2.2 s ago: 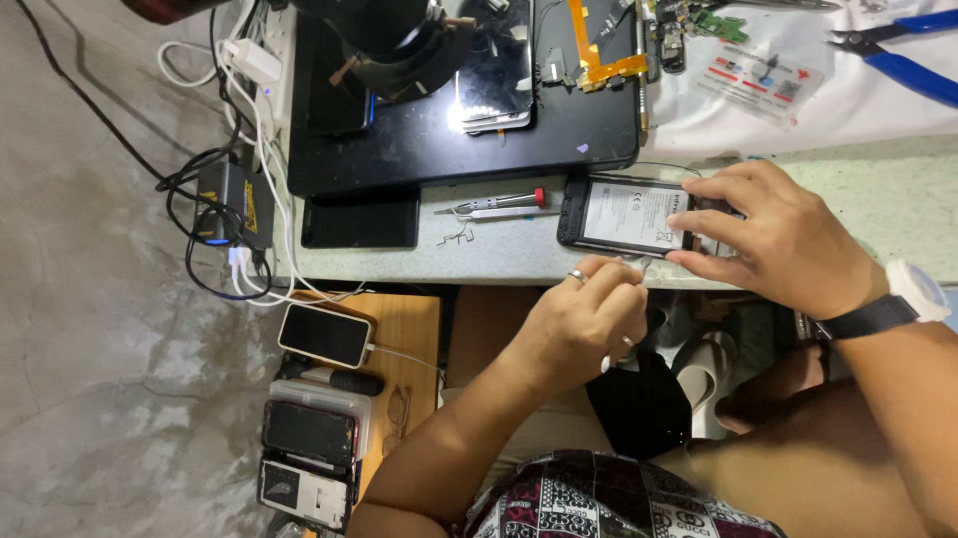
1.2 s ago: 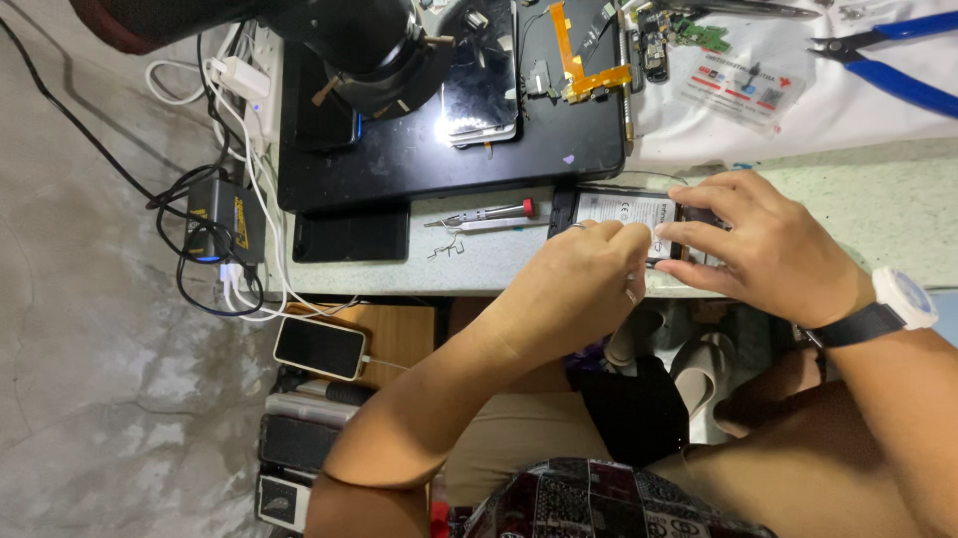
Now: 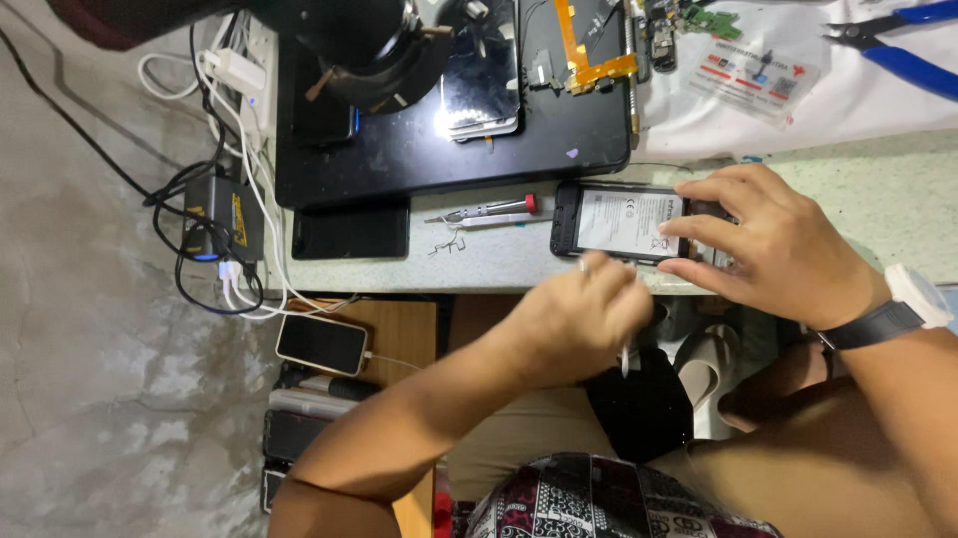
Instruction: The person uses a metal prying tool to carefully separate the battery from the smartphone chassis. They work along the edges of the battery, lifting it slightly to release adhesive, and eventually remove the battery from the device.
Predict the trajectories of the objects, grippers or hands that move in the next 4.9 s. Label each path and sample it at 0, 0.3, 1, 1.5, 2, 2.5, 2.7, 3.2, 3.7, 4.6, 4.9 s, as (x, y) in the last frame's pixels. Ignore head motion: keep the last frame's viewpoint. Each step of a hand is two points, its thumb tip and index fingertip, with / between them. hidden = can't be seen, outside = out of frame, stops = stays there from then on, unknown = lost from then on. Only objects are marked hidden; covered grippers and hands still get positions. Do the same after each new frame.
metal craft knife with round handle: (632, 78) (632, 78) (632, 78) (632, 78) (632, 78) (632, 78) (632, 78) (632, 78) (632, 78) (645, 66) (802, 50)
left hand: (622, 313)/(629, 296) (621, 304)/(632, 295) (637, 317)/(635, 304) (631, 316)/(611, 326) (641, 310)/(621, 324) (637, 313)/(628, 305) (634, 309)/(625, 301) (644, 320)/(633, 310) stops
right hand: (670, 263)/(668, 228) (673, 265)/(671, 227) (671, 268)/(675, 231) (673, 266)/(674, 225) (669, 265)/(666, 224) (657, 268)/(658, 222) (657, 262)/(658, 221) (661, 282)/(655, 215) (646, 145)/(614, 100) (675, 105)/(666, 109) (880, 38)/(855, 35)

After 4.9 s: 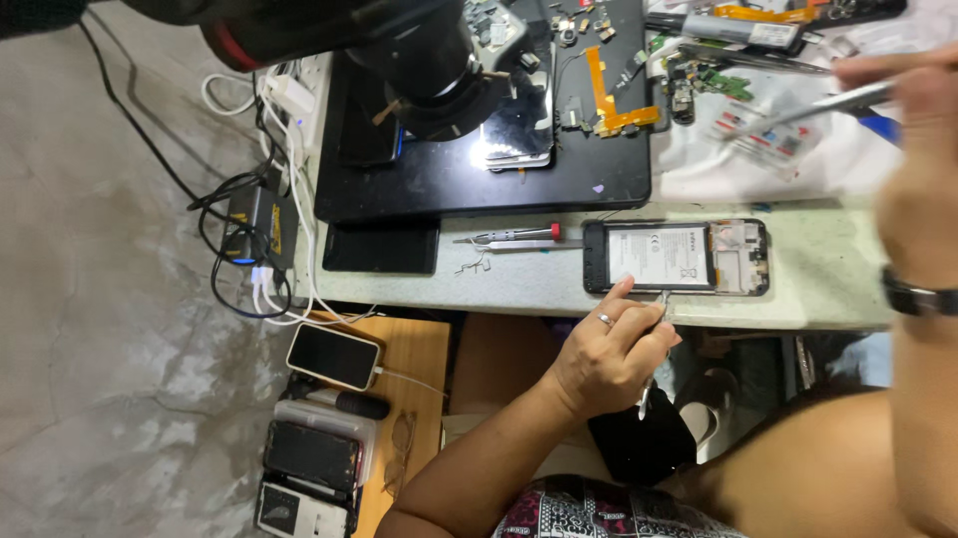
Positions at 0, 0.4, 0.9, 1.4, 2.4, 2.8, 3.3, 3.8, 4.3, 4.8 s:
metal craft knife with round handle: (823, 106) (890, 190) (875, 178) (936, 209) (801, 275) (777, 352) (749, 364) (746, 360) stops
right hand: (896, 100)/(873, 96) (948, 154)/(933, 153) (863, 186)/(886, 167) (885, 201)/(850, 198) (755, 256)/(777, 264) (737, 327)/(759, 332) (717, 335)/(739, 346) (713, 332)/(741, 344) (707, 326)/(724, 329) (701, 311)/(719, 302)

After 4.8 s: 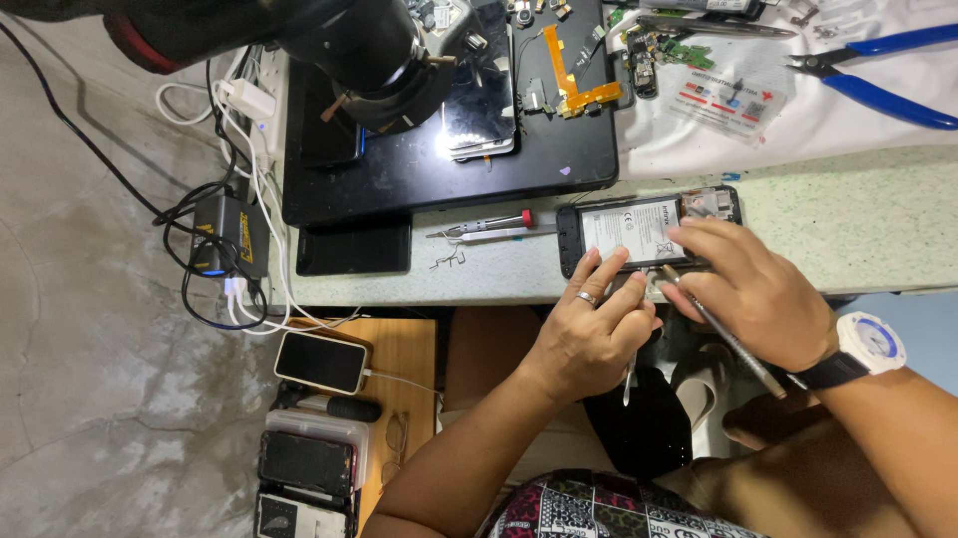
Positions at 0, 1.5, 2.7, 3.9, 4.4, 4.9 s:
opened smartphone with white battery: (648, 233) (645, 228) (638, 235) (632, 244) stops
flat metal prying tool: (633, 345) (635, 304) (565, 285) (618, 323) (655, 336) (665, 351)
metal craft knife with round handle: (721, 330) (714, 329) (716, 334) (706, 346) stops
left hand: (656, 324)/(637, 314) (630, 288)/(628, 279) (593, 287)/(585, 279) (622, 306)/(618, 301) (643, 319)/(641, 309) (665, 324)/(649, 319)
right hand: (673, 290)/(689, 279) (665, 283)/(678, 276) (660, 287)/(671, 280) (655, 298)/(664, 292) (665, 310)/(660, 282) (666, 306)/(660, 289)

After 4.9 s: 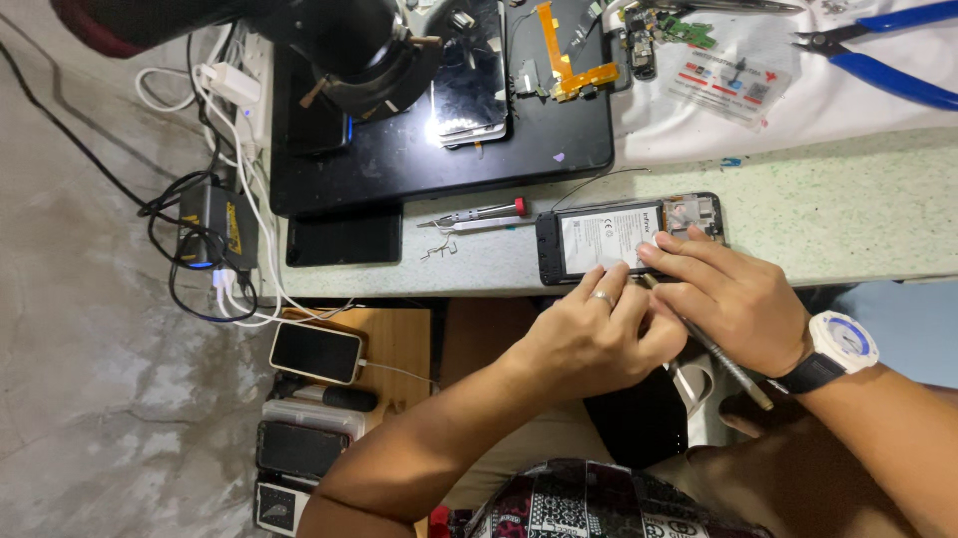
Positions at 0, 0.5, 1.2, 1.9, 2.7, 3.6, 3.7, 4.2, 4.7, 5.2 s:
flat metal prying tool: (663, 347) (640, 370) (607, 354) (660, 351) (669, 337) (640, 358) (636, 358) (634, 360) (625, 359) (588, 374)
left hand: (663, 320)/(647, 314) (641, 325)/(626, 334) (625, 325)/(624, 313) (658, 314)/(642, 309) (661, 316)/(643, 313) (640, 311)/(627, 333) (637, 312)/(625, 334) (638, 306)/(618, 328) (634, 307)/(619, 325) (617, 321)/(606, 328)
right hand: (665, 300)/(659, 283) (655, 298)/(660, 288) (651, 294)/(658, 286) (669, 301)/(658, 282) (670, 301)/(663, 283) (655, 293)/(668, 287) (658, 292)/(667, 286) (658, 292)/(668, 288) (650, 290)/(660, 291) (652, 286)/(667, 289)

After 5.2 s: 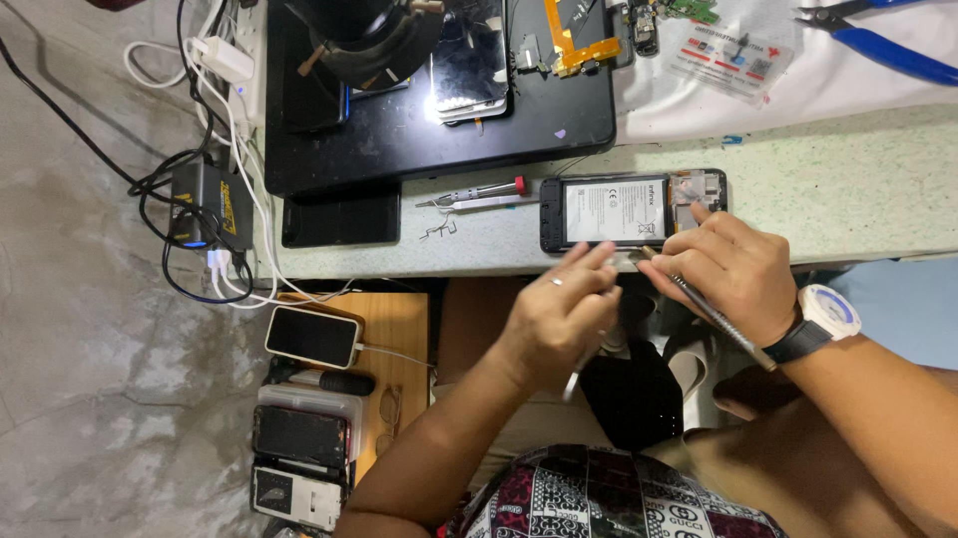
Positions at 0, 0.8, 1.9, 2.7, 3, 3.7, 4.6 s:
flat metal prying tool: (588, 345) (607, 314) (629, 318) (627, 335) (632, 334) (618, 328) (620, 325)
left hand: (617, 292)/(606, 299) (627, 279)/(614, 274) (630, 284)/(621, 278) (635, 298)/(630, 281) (638, 298)/(631, 283) (626, 283)/(627, 291) (637, 289)/(623, 288)
right hand: (651, 258)/(667, 260) (652, 257)/(664, 259) (643, 268)/(620, 206) (641, 261)/(624, 210) stops

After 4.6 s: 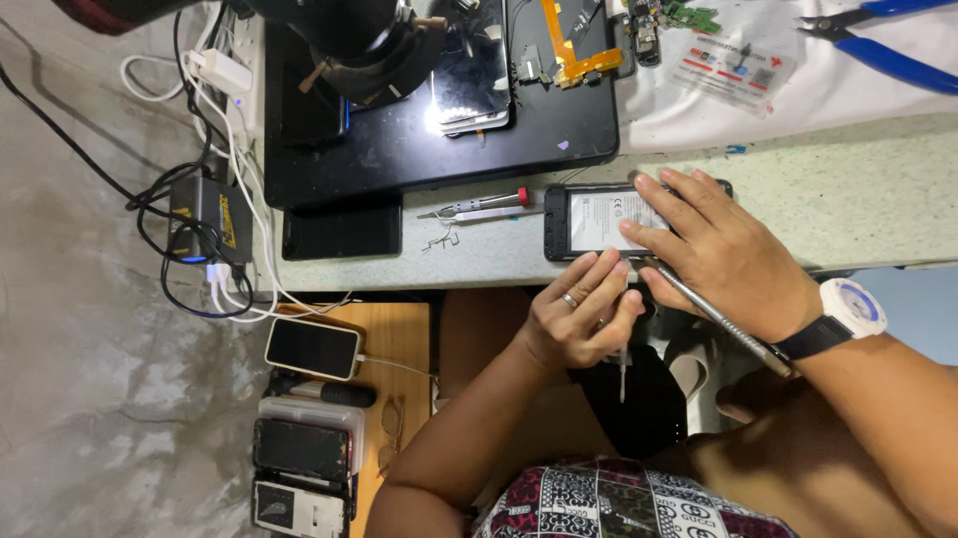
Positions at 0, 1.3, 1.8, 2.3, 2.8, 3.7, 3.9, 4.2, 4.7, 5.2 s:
flat metal prying tool: (624, 336) (622, 330) (572, 327) (535, 302) (538, 304) stops
metal craft knife with round handle: (720, 318) (688, 320) stops
left hand: (641, 300)/(627, 299) (631, 292)/(629, 275) (599, 299)/(593, 281) (572, 272)/(567, 264) (578, 273)/(570, 264) stops
right hand: (648, 273)/(629, 223) (632, 269)/(631, 238) (633, 263)/(635, 240) (633, 267)/(657, 258) (633, 266)/(654, 253) stops

